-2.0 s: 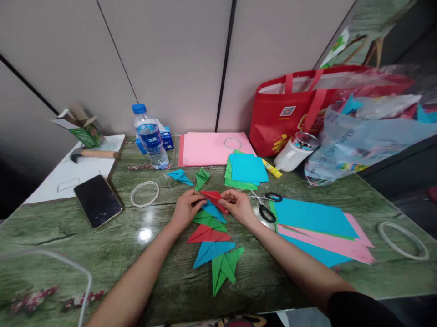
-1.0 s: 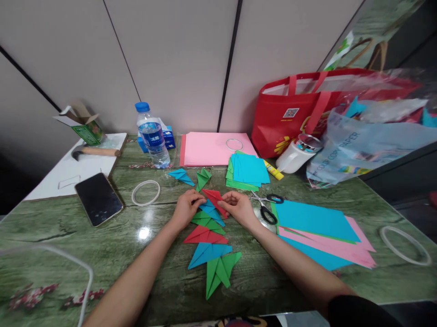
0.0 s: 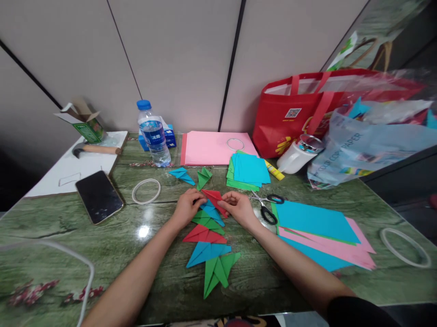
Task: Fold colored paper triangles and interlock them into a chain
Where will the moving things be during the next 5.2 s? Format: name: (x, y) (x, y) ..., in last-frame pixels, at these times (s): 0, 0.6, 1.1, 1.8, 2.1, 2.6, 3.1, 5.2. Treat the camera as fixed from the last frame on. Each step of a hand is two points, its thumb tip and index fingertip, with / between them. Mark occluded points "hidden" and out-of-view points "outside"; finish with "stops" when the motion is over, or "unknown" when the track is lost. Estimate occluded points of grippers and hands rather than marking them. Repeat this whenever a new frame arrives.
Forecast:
multicolored origami triangle chain: (210, 243) (209, 243) (209, 243) (209, 244) (208, 244) (209, 243) (210, 245) (222, 231)
left hand: (205, 200)/(206, 204) (206, 199)/(206, 204) (206, 199)/(207, 203) (206, 201)/(206, 204) (205, 200)/(205, 200) (205, 202)/(207, 203) (205, 211)/(206, 208) (202, 212)/(202, 213)
right hand: (216, 202)/(222, 202) (216, 202)/(223, 202) (216, 202)/(222, 203) (215, 204)/(222, 202) (214, 204)/(220, 202) (219, 204)/(218, 200) (217, 210)/(210, 205) (272, 297)/(252, 265)

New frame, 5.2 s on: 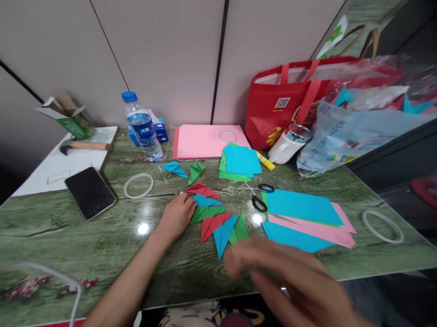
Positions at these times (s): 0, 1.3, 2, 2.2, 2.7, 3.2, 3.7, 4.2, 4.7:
multicolored origami triangle chain: (214, 221) (210, 221) (209, 221) (210, 222) (203, 221) (204, 224) stops
red folded paper triangle: (202, 191) (190, 194) (189, 195) (188, 196) (183, 200) (186, 199) (189, 196) (190, 195) (186, 195)
left hand: (194, 204)/(194, 205) (207, 214)/(212, 198) (208, 220)/(213, 207) (207, 220)/(213, 207) (171, 203)/(167, 194) (182, 209)/(181, 188) (169, 201)/(183, 187) (173, 206)/(194, 196) (187, 219)/(203, 223)
right hand: (254, 274)/(235, 247) (216, 237)/(215, 215) (216, 237)/(213, 213) (217, 237)/(213, 213) (221, 207)/(215, 200) (226, 210)/(225, 201) (225, 204)/(222, 202) stops

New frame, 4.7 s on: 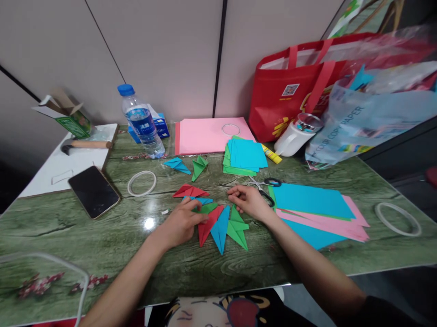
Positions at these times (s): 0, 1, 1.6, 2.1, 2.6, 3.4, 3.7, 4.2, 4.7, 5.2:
multicolored origami triangle chain: (212, 220) (212, 226) (217, 233) (217, 238) (218, 240) (220, 241) (221, 241) stops
red folded paper triangle: (190, 192) (199, 193) (208, 192) (207, 195) (212, 195) (210, 217) stops
left hand: (192, 216)/(209, 219) (189, 200)/(189, 187) (206, 224)/(203, 184) (204, 203)/(203, 198) (207, 208)/(201, 198) (205, 210)/(209, 209) (201, 212)/(205, 211) (203, 213)/(204, 214) (202, 210)/(203, 216) (201, 214)/(203, 218)
right hand: (229, 198)/(228, 196) (230, 222)/(229, 207) (217, 200)/(216, 190) (215, 208)/(218, 203) (216, 203)/(215, 200) (223, 212)/(214, 216) (220, 217)/(211, 215) stops

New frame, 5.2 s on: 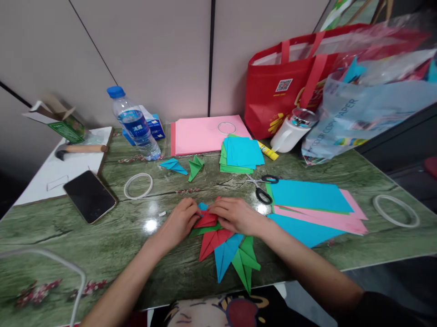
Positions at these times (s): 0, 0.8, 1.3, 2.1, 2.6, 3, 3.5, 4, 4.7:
red folded paper triangle: (207, 220) (208, 215) (209, 217) (207, 211) (206, 207) (205, 202) (210, 196) (206, 200) (205, 201)
left hand: (198, 215)/(201, 219) (193, 217)/(200, 220) (195, 219)/(201, 224) (200, 221)/(201, 225) (199, 220)/(200, 225) (199, 219)/(200, 222) (198, 214)/(199, 213) (197, 209)/(197, 204) (200, 212)/(200, 210)
right hand: (217, 219)/(208, 217) (219, 216)/(211, 212) (217, 221)/(211, 214) (214, 210)/(211, 209) (212, 207)/(210, 207) (212, 203)/(210, 202) (213, 199)/(215, 194) (212, 203)/(211, 197) (212, 206)/(210, 197)

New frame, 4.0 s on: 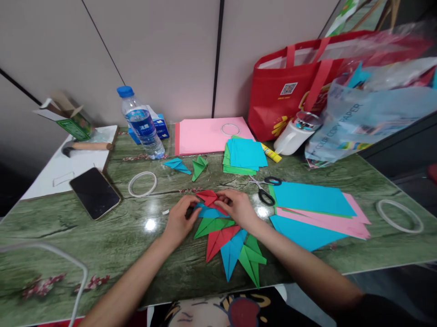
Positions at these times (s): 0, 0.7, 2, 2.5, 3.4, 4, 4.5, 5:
multicolored origami triangle chain: (225, 241) (224, 244) (223, 249) stops
red folded paper triangle: (209, 199) (208, 200) (210, 206) stops
left hand: (200, 208)/(201, 203) (203, 211)/(203, 209) (205, 213)/(204, 213) (206, 216)/(203, 214) (204, 216)/(202, 217) (204, 214)/(202, 216) (203, 218)/(199, 214) (204, 226)/(200, 224)
right hand: (215, 202)/(214, 197) (215, 206)/(214, 197) (216, 213)/(219, 209) (217, 210)/(217, 208) (217, 212)/(218, 211) (215, 215)/(216, 206) (217, 212)/(212, 202) (214, 213)/(214, 211)

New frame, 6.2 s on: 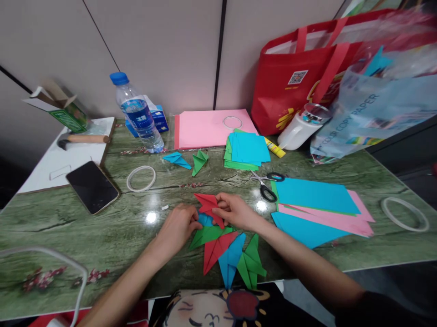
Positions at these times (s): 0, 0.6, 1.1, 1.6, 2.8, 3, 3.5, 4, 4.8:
left hand: (198, 224)/(197, 224) (199, 225)/(197, 228) (199, 226)/(196, 231) (197, 218)/(195, 219) (197, 211)/(199, 212) stops
right hand: (210, 211)/(212, 208) (212, 212)/(213, 209) (213, 212)/(215, 209) (211, 211)/(213, 207) (214, 207)/(212, 203) (214, 209)/(211, 200) (217, 212)/(203, 193) (217, 215)/(204, 212) (217, 214)/(204, 213)

